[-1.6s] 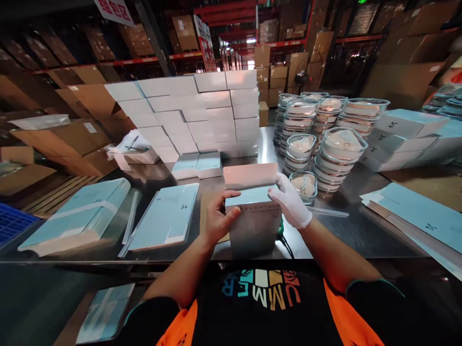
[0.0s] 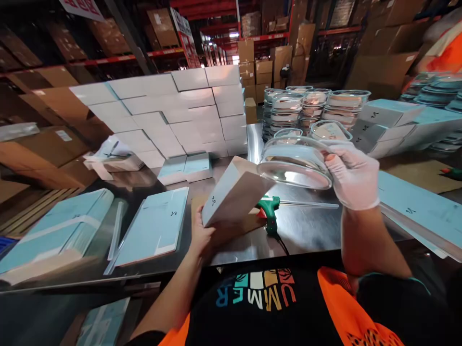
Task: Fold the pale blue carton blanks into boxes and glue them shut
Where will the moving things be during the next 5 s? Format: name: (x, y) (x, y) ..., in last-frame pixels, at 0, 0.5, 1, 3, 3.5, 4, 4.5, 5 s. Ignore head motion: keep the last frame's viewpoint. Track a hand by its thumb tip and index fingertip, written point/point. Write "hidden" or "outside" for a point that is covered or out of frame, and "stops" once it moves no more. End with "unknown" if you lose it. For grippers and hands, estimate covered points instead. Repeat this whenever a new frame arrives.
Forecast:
pale blue carton: (232, 195) (255, 212) (238, 227) (216, 215) (220, 212) (227, 214) (224, 217) (178, 159)
green hot glue gun: (269, 210) hidden hidden hidden (265, 205) (267, 200) stops
lidded glass container: (296, 163) (252, 201) hidden hidden hidden hidden hidden hidden
left hand: (223, 221)/(206, 205) (242, 236)/(230, 214) (231, 240)/(221, 219) (215, 215)/(210, 204) (202, 206)/(202, 198) (211, 212)/(201, 201) (214, 223)/(214, 201) (171, 166)/(171, 173)
right hand: (318, 157)/(312, 156) (277, 219)/(275, 183) (258, 211)/(257, 196) unknown

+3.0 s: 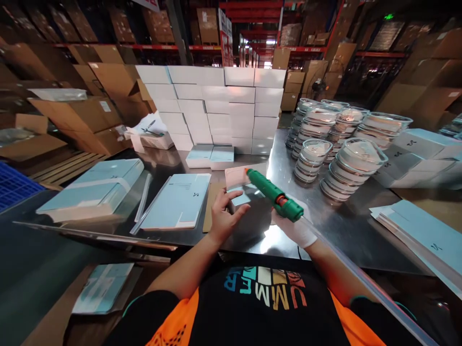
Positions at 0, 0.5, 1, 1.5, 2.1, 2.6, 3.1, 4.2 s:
pale blue carton: (245, 204) (248, 202) (254, 206) (252, 207) (212, 146) (202, 146) stops
pale blue carton: (178, 201) (178, 201) (178, 201) (178, 201) (178, 201) (178, 201) (186, 197) (273, 192)
left hand: (248, 203)/(241, 193) (236, 192)/(233, 186) (242, 200)/(232, 188) (245, 210)/(243, 191) (206, 151)/(203, 158) unknown

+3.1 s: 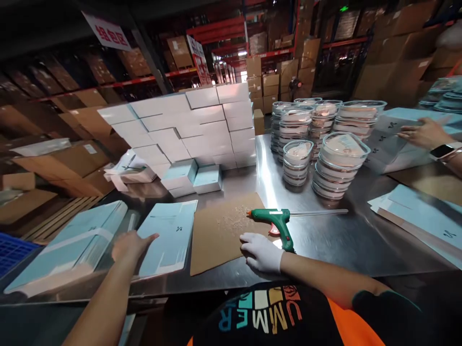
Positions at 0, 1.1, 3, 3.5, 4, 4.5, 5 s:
pale blue carton: (166, 237) (240, 227) (224, 238) (234, 239) (238, 247) (202, 193) (222, 197)
green hot glue gun: (276, 220) (276, 220) (284, 203) (275, 228) stops
lidded glass container: (297, 152) (297, 152) (297, 152) (297, 152) (297, 152) (294, 152) (300, 140)
left hand: (159, 231)/(135, 236) (234, 248)/(215, 221) (219, 231)/(209, 216) (219, 230)/(215, 213) (220, 234)/(222, 226) (194, 211)/(159, 180) (212, 229)/(195, 211)
right hand: (246, 260)/(246, 258) (255, 219)/(249, 211) (275, 206)/(271, 216) (277, 202)/(272, 192) (257, 235)/(250, 228) (278, 160)/(286, 149) (302, 157)/(299, 162)

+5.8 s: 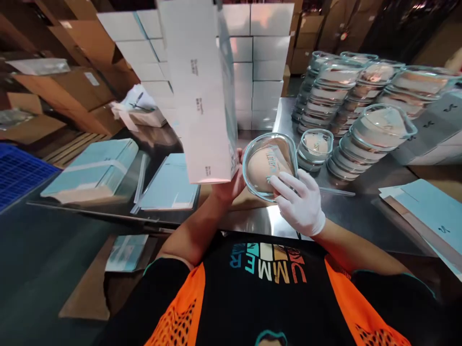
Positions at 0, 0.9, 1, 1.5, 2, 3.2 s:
pale blue carton: (202, 96) (229, 109) (230, 109) (226, 111) (223, 114) (228, 110)
lidded glass container: (269, 166) (284, 181) (284, 181) (285, 183) (284, 182) (292, 181)
left hand: (217, 153)/(232, 147) (235, 154)/(255, 152) (235, 155)/(253, 153) (237, 153)/(253, 153) (236, 154)/(252, 153) (243, 160)/(258, 160)
right hand: (276, 192)/(275, 200) (271, 202)/(260, 195) (272, 203)/(260, 193) (268, 203)/(269, 205) (267, 203)/(266, 202) (275, 206)/(294, 186)

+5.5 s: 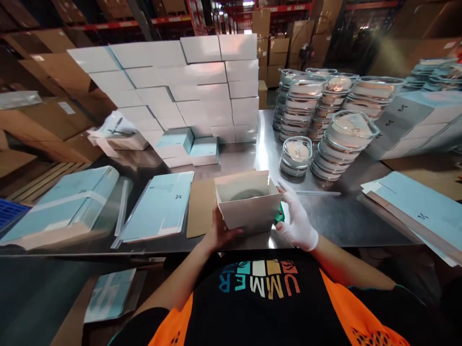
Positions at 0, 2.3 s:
pale blue carton: (248, 202) (233, 200)
left hand: (240, 229)/(227, 204) (216, 197)/(215, 187)

